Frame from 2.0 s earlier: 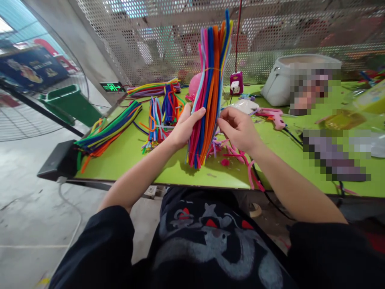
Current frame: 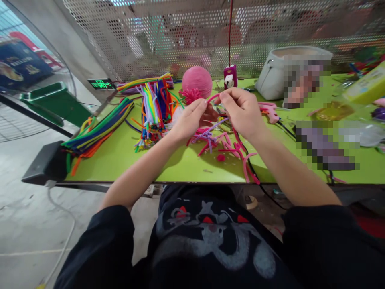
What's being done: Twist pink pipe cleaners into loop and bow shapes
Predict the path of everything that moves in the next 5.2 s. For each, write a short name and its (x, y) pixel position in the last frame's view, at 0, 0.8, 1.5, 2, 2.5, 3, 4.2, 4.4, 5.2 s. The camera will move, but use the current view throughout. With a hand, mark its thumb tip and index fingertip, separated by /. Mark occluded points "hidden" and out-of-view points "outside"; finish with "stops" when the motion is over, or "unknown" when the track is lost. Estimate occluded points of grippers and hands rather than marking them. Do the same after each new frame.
long pink pipe cleaner: (214, 97) (215, 98) (227, 97) (232, 104) (232, 105) (230, 112) (230, 91) (212, 103) (206, 122)
left hand: (208, 98)/(211, 112) (221, 109)/(216, 126) (227, 114)/(222, 131) (230, 129)/(223, 150) (234, 131)/(218, 146) (219, 130)/(203, 143) (216, 126)/(211, 132) (190, 102)/(199, 100) (199, 108)/(211, 108)
right hand: (216, 91)/(215, 106) (220, 91)/(223, 96) (209, 99)/(212, 116) (221, 84)/(222, 111) (227, 81)/(224, 109) (238, 86)/(253, 101) (222, 93)/(225, 117) (207, 109)/(217, 127) (199, 121)/(202, 126)

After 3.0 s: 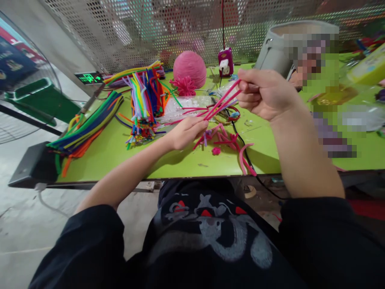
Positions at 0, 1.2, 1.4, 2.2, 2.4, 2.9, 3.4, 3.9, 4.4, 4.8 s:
long pink pipe cleaner: (223, 101) (221, 75) (202, 91) (196, 113) (201, 114) (190, 94) (190, 99) (190, 102) (210, 105) (212, 123)
left hand: (212, 121)/(196, 136) (208, 117)/(204, 125) (177, 91)/(189, 88) (186, 97)/(201, 97) (192, 98)/(204, 101) (195, 107)/(203, 91) (192, 116)/(193, 117) (193, 103)/(196, 114) (201, 91)/(210, 86) (206, 110)/(215, 117)
right hand: (231, 70)/(247, 87) (212, 78)/(217, 107) (197, 98)/(209, 118) (187, 113)/(192, 118) (189, 96)/(197, 105) (187, 96)/(201, 105) (195, 111)/(192, 115) (194, 109)/(192, 106) (198, 92)/(204, 84) (201, 108)/(209, 101)

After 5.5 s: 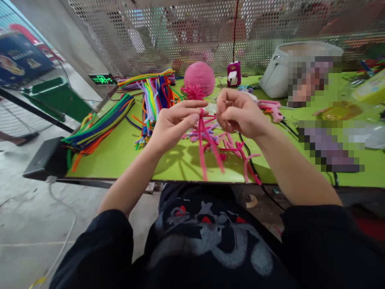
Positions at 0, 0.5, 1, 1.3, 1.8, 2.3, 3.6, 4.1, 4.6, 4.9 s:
long pink pipe cleaner: (203, 127) (212, 134) (204, 125) (206, 122) (202, 123) (205, 123) (190, 143) (197, 112) (199, 110) (206, 110)
left hand: (205, 114)/(212, 115) (212, 125)/(213, 134) (203, 114)/(204, 112) (213, 126)/(210, 124) (203, 122)/(208, 121) (204, 127)/(205, 128) (209, 140)/(201, 143) (199, 111)/(194, 111) (199, 110)/(195, 112) (205, 112)/(203, 112)
right hand: (220, 121)/(225, 112) (210, 130)/(214, 119) (210, 124)/(216, 116) (208, 122)/(215, 117) (202, 114)/(216, 125) (209, 125)/(212, 130) (206, 145)/(223, 150) unknown

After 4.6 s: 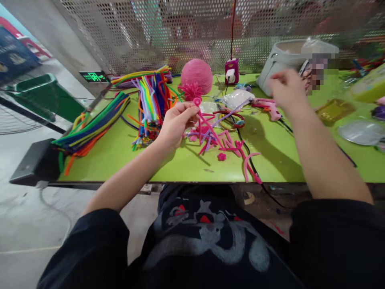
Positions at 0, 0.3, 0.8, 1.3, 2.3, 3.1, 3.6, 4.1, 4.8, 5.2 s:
long pink pipe cleaner: (198, 109) (205, 109) (207, 117) (205, 122) (205, 116) (207, 122) (203, 119) (208, 123) (205, 127) (214, 127)
left hand: (198, 109)/(194, 111) (204, 111)/(202, 111) (205, 117)/(202, 113) (207, 128)/(200, 129) (208, 122)/(203, 122) (212, 122)/(202, 123) (209, 116)/(201, 118) (211, 122)/(203, 125) (209, 132)/(202, 134) (211, 136)/(207, 136)
right hand: (260, 80)/(271, 85) (204, 107)/(205, 114) (203, 120)/(210, 128) (206, 126)/(208, 136) (205, 121)/(208, 134) (211, 122)/(218, 129) (211, 124)/(214, 128) (206, 119)/(215, 122) (211, 123)/(210, 127) (218, 114)/(217, 119)

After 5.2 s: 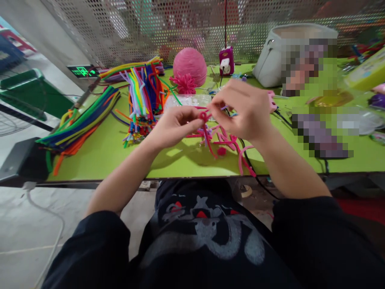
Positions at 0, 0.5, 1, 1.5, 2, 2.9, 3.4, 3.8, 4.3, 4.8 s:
long pink pipe cleaner: (205, 120) (196, 112) (194, 108) (191, 106) (194, 110) (197, 111) (198, 102) (201, 103) (200, 106) (199, 112)
left hand: (203, 129)/(198, 130) (196, 118)/(188, 112) (195, 115)/(185, 107) (194, 110)/(185, 106) (198, 110)/(188, 108) (193, 122)/(193, 118) (198, 118)/(197, 119) (196, 122)/(201, 119) (194, 125)/(198, 121) (191, 130)/(190, 130)

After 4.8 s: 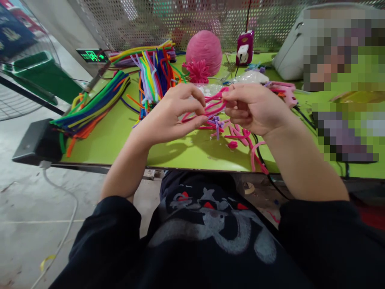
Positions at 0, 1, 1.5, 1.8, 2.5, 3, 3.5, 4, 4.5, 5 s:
long pink pipe cleaner: (217, 100) (216, 97) (215, 93) (215, 93) (215, 96) (212, 97) (206, 113) (206, 89) (200, 121) (206, 94)
left hand: (207, 120)/(204, 121) (218, 103)/(211, 106) (216, 94)/(210, 105) (216, 93)/(210, 108) (217, 102)/(213, 109) (210, 100)/(206, 110) (208, 111)/(197, 115) (210, 89)/(202, 102) (208, 115)/(194, 119) (205, 94)/(203, 98)
right hand: (220, 98)/(236, 99) (211, 101)/(229, 105) (223, 91)/(225, 101) (222, 85)/(221, 96) (214, 97)/(225, 104) (211, 103)/(217, 110) (211, 119)/(213, 121) (209, 99)/(209, 97) (206, 127)/(229, 124) (213, 89)/(216, 90)

